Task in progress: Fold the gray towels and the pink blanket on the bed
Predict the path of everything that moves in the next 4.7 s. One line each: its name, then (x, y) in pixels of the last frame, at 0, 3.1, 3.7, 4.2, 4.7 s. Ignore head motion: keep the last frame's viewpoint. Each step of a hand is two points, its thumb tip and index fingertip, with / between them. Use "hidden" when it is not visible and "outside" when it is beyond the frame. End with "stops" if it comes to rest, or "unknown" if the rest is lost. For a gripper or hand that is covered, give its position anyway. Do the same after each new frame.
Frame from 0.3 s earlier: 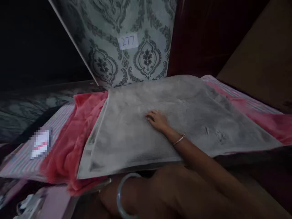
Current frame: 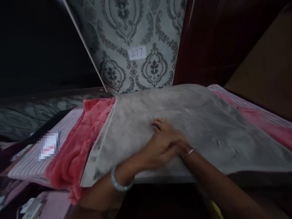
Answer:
gray towel with embroidered mark: (182, 131) (149, 115) (152, 114) (152, 114) (154, 111)
gray towel with woven band: (93, 161) hidden (231, 133) (234, 153) (238, 135)
left hand: (179, 145)/(188, 150) (137, 109)/(137, 108) (152, 116)/(151, 116) stops
right hand: (155, 127)/(151, 125) (244, 93)/(238, 94) (244, 126)/(244, 133) outside/(290, 165) (250, 122)/(242, 121)

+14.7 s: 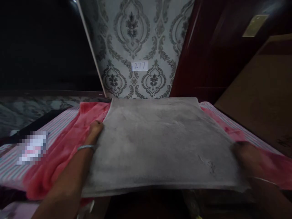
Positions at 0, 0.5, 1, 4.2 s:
gray towel with embroidered mark: (157, 139) (152, 137) (152, 132) (164, 138)
left hand: (102, 124)/(103, 125) (139, 124)/(139, 118) (116, 111)/(115, 112) (95, 155)/(92, 157)

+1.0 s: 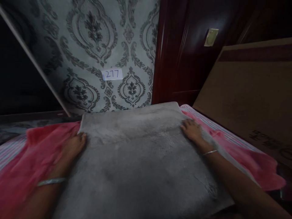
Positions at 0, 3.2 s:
gray towel with embroidered mark: (137, 152) (152, 162)
left hand: (87, 134)/(86, 133) outside
right hand: (181, 126)/(182, 121) (223, 166)/(219, 154)

